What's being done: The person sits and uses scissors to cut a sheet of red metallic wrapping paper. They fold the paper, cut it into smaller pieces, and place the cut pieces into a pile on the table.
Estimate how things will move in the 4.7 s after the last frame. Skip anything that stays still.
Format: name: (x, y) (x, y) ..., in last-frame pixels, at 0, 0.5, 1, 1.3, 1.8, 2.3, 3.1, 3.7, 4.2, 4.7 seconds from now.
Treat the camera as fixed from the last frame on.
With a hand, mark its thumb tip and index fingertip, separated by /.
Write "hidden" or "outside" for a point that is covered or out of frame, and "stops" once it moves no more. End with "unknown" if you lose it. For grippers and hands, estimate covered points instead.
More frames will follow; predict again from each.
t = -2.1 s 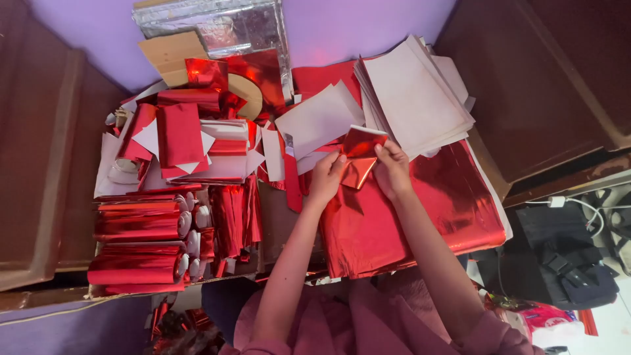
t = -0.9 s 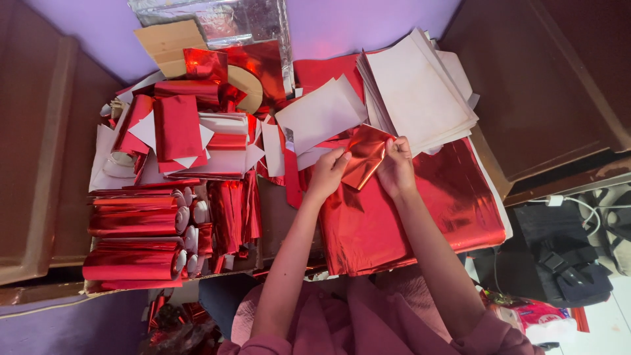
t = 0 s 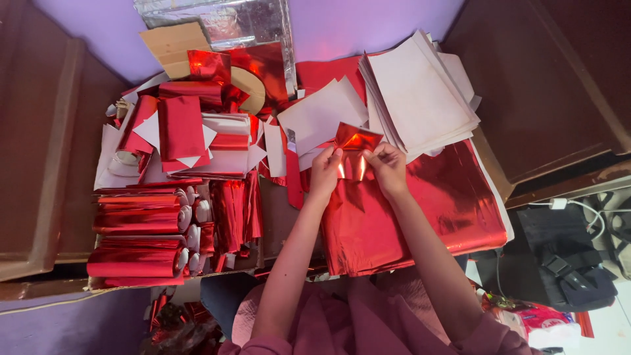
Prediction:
folded red foil paper: (356, 151) (349, 150) (342, 150) (338, 141) (335, 142) (342, 135) (356, 160) (355, 168) stops
red utility knife: (293, 170) (293, 170) (293, 170) (293, 170) (293, 170) (293, 170) (285, 163) (303, 177) (310, 203) (311, 205)
left hand: (340, 152)/(344, 157) (335, 150)/(338, 151) (331, 147)/(334, 145) (327, 145)/(331, 142) (325, 145)/(328, 140) (367, 154)/(342, 128) (299, 182)/(288, 165) (308, 185)/(306, 175) (306, 217)/(313, 196) (307, 220)/(308, 200)
right hand: (364, 150)/(372, 155) (359, 152)/(365, 155) (353, 156)/(360, 156) (349, 160)/(358, 152) (351, 157)/(360, 157) (351, 157)/(360, 157) (361, 183)/(356, 167) (358, 200)/(354, 182) stops

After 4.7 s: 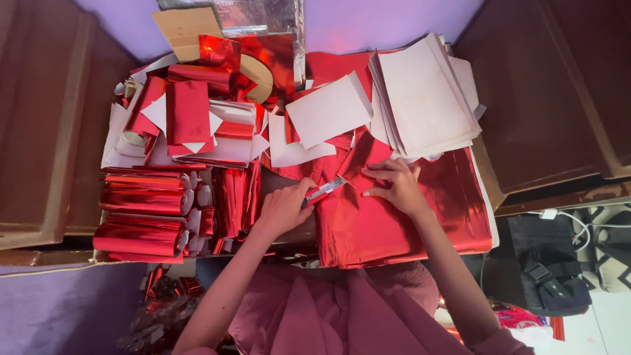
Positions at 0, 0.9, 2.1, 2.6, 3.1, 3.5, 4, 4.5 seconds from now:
folded red foil paper: (364, 163) (363, 164) (355, 165) (352, 169) stops
red utility knife: (315, 194) (312, 189) (304, 192) stops
left hand: (310, 209)/(312, 189) (312, 189)/(327, 180) (325, 190)/(324, 180) (321, 190)/(320, 181) (323, 189)/(322, 180) (322, 189)/(321, 180) (321, 191)/(321, 181) (325, 186)/(324, 177)
right hand: (362, 195)/(363, 172) (361, 183)/(362, 176) (340, 171)/(354, 142) (340, 173)/(353, 143) (339, 176)/(351, 144) stops

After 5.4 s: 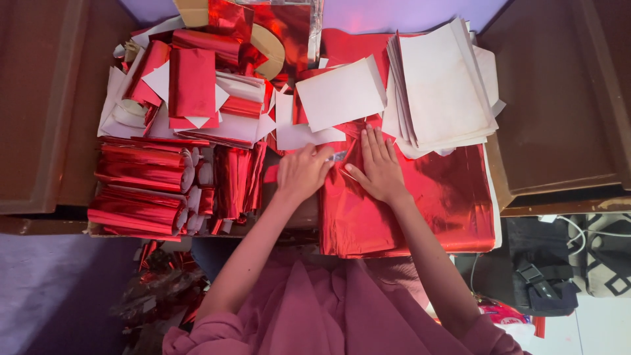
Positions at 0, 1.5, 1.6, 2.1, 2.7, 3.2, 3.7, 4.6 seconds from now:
left hand: (328, 164)/(327, 156) (334, 171)/(337, 161) (336, 170)/(336, 161) (332, 169)/(336, 160) (334, 169)/(337, 160) (338, 168)/(339, 161) stops

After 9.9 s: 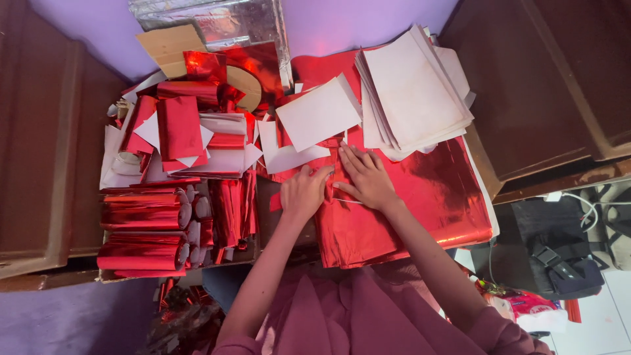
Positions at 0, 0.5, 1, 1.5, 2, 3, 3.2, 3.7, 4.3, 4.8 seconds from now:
left hand: (324, 178)/(330, 172) (326, 175)/(331, 169) (324, 174)/(330, 166) (325, 167)/(330, 163) (324, 167)/(330, 163) (322, 164)/(327, 160) (323, 163)/(327, 162) (323, 162)/(326, 161) (322, 160)/(328, 153) (324, 155)/(329, 149)

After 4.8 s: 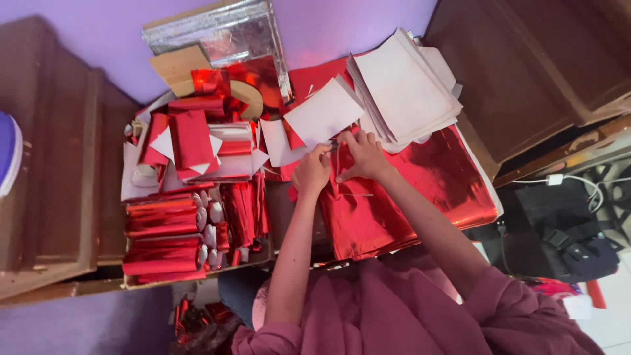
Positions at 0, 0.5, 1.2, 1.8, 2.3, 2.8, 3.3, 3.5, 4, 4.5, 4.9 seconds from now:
folded red foil paper: (349, 171) (347, 162) (389, 139) (359, 123) (214, 60) (174, 121) (186, 120) stops
red utility knife: (314, 170) (320, 162) (340, 161) (363, 159) stops
white-backed red foil sheet: (323, 113) (323, 113) (323, 113) (323, 113) (323, 113) (323, 113) (309, 100) (311, 101) (353, 127) (353, 137) (360, 127)
left hand: (327, 156)/(331, 150) (325, 151)/(328, 144) (370, 128)/(368, 130) (349, 131)/(340, 147) (210, 107)/(205, 68) (230, 124)/(205, 99) (319, 133)/(308, 121) (315, 114)/(314, 129) (334, 119)/(339, 123) (357, 134)/(352, 144) (346, 131)/(346, 140)
right hand: (341, 182)/(343, 142) (340, 176)/(346, 158) (386, 125)/(391, 127) (372, 135)/(385, 123) (368, 138)/(376, 125) (366, 139)/(372, 130) (364, 140)/(370, 132) (362, 143)/(368, 129) (362, 147)/(369, 121) (373, 141)/(368, 126) (370, 136)/(370, 149)

